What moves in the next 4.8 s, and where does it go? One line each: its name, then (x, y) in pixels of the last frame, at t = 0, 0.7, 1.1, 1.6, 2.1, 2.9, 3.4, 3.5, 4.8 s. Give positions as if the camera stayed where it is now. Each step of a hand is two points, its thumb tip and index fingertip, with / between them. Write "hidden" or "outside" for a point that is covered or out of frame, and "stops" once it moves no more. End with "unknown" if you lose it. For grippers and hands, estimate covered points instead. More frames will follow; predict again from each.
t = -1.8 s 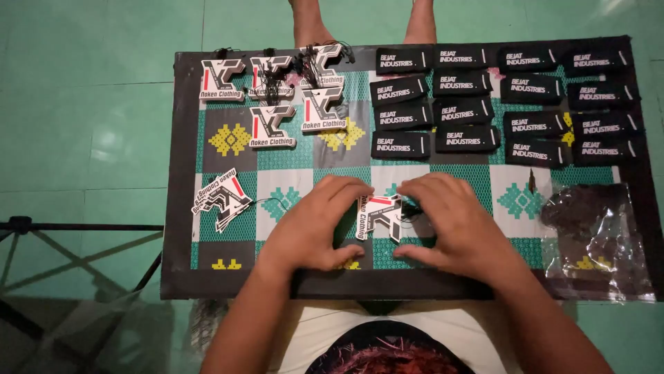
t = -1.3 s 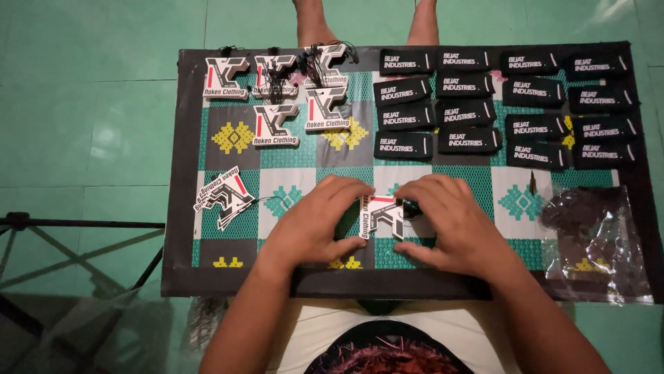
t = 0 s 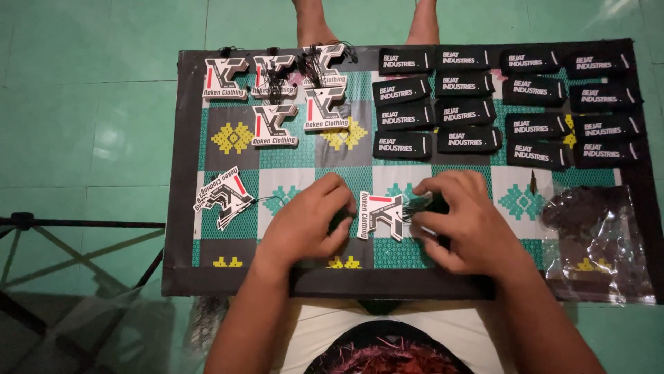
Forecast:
white Noken Clothing hang tag: (227, 196) (227, 196) (227, 196) (227, 196) (227, 202) (227, 205) (342, 174) (354, 158) (323, 118)
left hand: (350, 225)/(349, 210) (351, 231)/(347, 212) (359, 246)/(352, 220) (362, 244)/(352, 221) (236, 224)/(226, 180) (226, 227)/(222, 172) (330, 199)/(347, 138) (348, 188)/(360, 125) (327, 142)/(302, 84)
right hand: (418, 234)/(423, 227) (403, 243)/(415, 218) (393, 246)/(407, 221) (393, 242)/(407, 221) (414, 236)/(423, 212) (412, 234)/(417, 205) (355, 223)/(336, 158) (357, 202)/(337, 163) (384, 161)/(370, 159)

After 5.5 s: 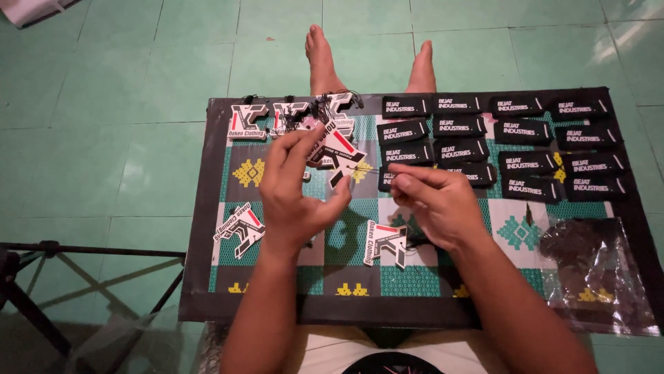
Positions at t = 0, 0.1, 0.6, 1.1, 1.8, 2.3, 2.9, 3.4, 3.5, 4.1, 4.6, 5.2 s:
white Noken Clothing hang tag: (337, 154) (341, 154) (344, 156) (339, 153) (339, 158) (387, 228) (390, 242) (389, 244) stops
left hand: (342, 174)/(318, 127) (346, 173)/(321, 130) (358, 178)/(324, 132) (357, 174)/(327, 139) (326, 156)/(333, 150) (378, 227)/(381, 209) (380, 244)/(378, 220) (381, 284)/(383, 218) (382, 282)/(388, 222) (375, 271)/(389, 229) stops
right hand: (401, 180)/(396, 166) (407, 177)/(403, 163) (419, 172)/(411, 160) (418, 170)/(411, 158) (417, 180)/(418, 165) (455, 235)/(452, 222) (455, 249)/(446, 238) (450, 256)/(442, 246) (448, 256)/(440, 248) (450, 253)/(443, 243) (416, 253)/(415, 227) (434, 254)/(434, 248)

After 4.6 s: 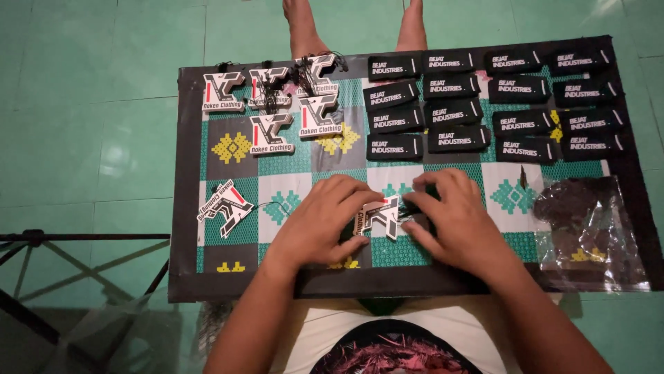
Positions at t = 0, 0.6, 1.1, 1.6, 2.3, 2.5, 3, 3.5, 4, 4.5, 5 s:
white Noken Clothing hang tag: (227, 207) (227, 207) (227, 207) (227, 207) (227, 209) (222, 209) (226, 211) (214, 211) (212, 211) (224, 237) (222, 235)
left hand: (369, 240)/(380, 198) (368, 243)/(380, 198) (373, 249)/(377, 191) (364, 251)/(360, 183) (245, 220)/(217, 191) (243, 217)/(214, 188) (234, 206)/(222, 183) (225, 205)/(208, 190) (221, 207)/(210, 194) (233, 233)/(220, 219) (240, 240)/(213, 210)
right hand: (408, 221)/(406, 196) (426, 221)/(427, 216) (389, 247)/(395, 214) (386, 251)/(396, 216) (396, 247)/(408, 212) (399, 246)/(411, 212) (402, 241)/(411, 210) (402, 240)/(411, 209) (404, 239)/(410, 207) stops

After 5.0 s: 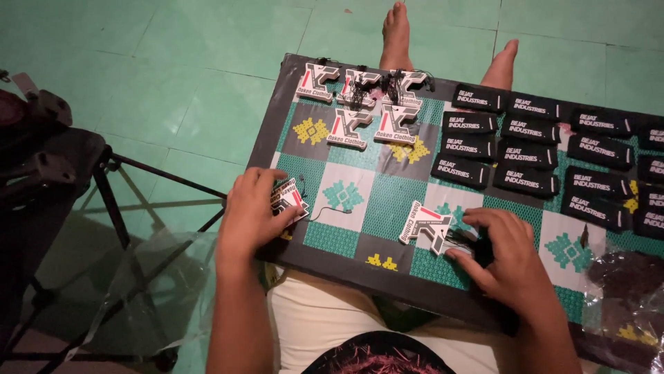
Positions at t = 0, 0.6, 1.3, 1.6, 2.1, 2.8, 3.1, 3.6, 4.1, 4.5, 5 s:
white Noken Clothing hang tag: (287, 199) (286, 198) (421, 165) (436, 170) (400, 157) (423, 218) (432, 226) (427, 233) (432, 221) stops
left hand: (298, 209)/(284, 176) (293, 210)/(276, 207) (424, 169)/(408, 159) (432, 172)/(416, 165) (401, 158)/(384, 150) (415, 220)/(413, 193) (424, 232)/(429, 203) (411, 251)/(416, 215) (422, 233)/(426, 199) stops
right hand: (452, 254)/(465, 221) (453, 254)/(466, 221) (420, 220)/(428, 152) (439, 202)/(429, 196) (434, 199)/(428, 211) (491, 248)/(481, 262) (503, 253)/(490, 261) (492, 255)/(486, 258) (501, 243)/(494, 247) (493, 245)/(489, 249) (492, 243)/(498, 246)

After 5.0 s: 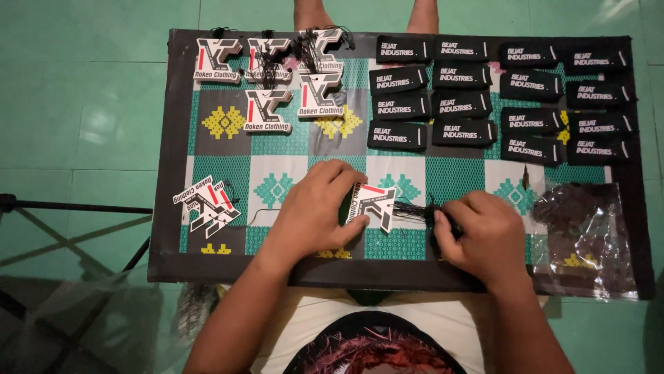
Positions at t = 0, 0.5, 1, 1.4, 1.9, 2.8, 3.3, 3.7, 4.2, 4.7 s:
white Noken Clothing hang tag: (212, 206) (212, 206) (212, 206) (212, 206) (212, 206) (209, 212) (206, 223) (195, 228) (251, 209) (265, 207)
left hand: (363, 219)/(364, 180) (366, 219)/(363, 181) (368, 220)/(363, 183) (368, 221)/(366, 181) (352, 240)/(359, 171) (182, 217)/(187, 183) (195, 224)/(191, 217) (200, 222)/(208, 215) (237, 213)/(244, 202) (249, 212)/(253, 211)
right hand: (439, 212)/(446, 213) (424, 214)/(427, 207) (427, 218)/(431, 212) (424, 219)/(432, 208) (389, 240)/(400, 207) (395, 246)/(405, 205) (401, 245)/(413, 205) (381, 247)/(385, 205) (299, 236)/(279, 184) (294, 213)/(287, 197)

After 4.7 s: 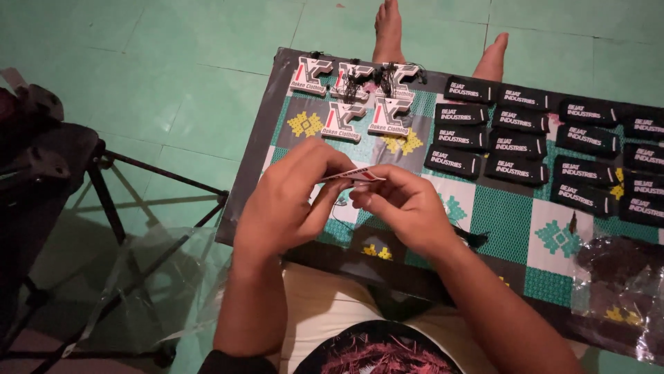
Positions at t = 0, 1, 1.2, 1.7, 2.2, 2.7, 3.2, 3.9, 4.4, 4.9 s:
white Noken Clothing hang tag: (353, 177) (318, 144) (380, 126) (442, 137) (445, 145) (448, 150) (443, 149) (439, 150) (424, 130) (424, 134)
left hand: (344, 175)/(347, 175) (322, 157)/(323, 130) (380, 130)/(390, 112) (454, 149)/(445, 133) (453, 150)/(445, 141) (457, 154)/(454, 145) (449, 155)/(455, 144) (444, 154)/(455, 141) (437, 139)/(442, 129) (436, 136)/(439, 128)
right hand: (361, 197)/(357, 184) (381, 211)/(381, 205) (449, 166)/(452, 164) (498, 162)/(498, 163) (488, 161)/(487, 166) (476, 163)/(476, 165) (471, 160)/(475, 152) (477, 158)/(478, 155) (463, 172)/(460, 174) (449, 166)/(443, 168)

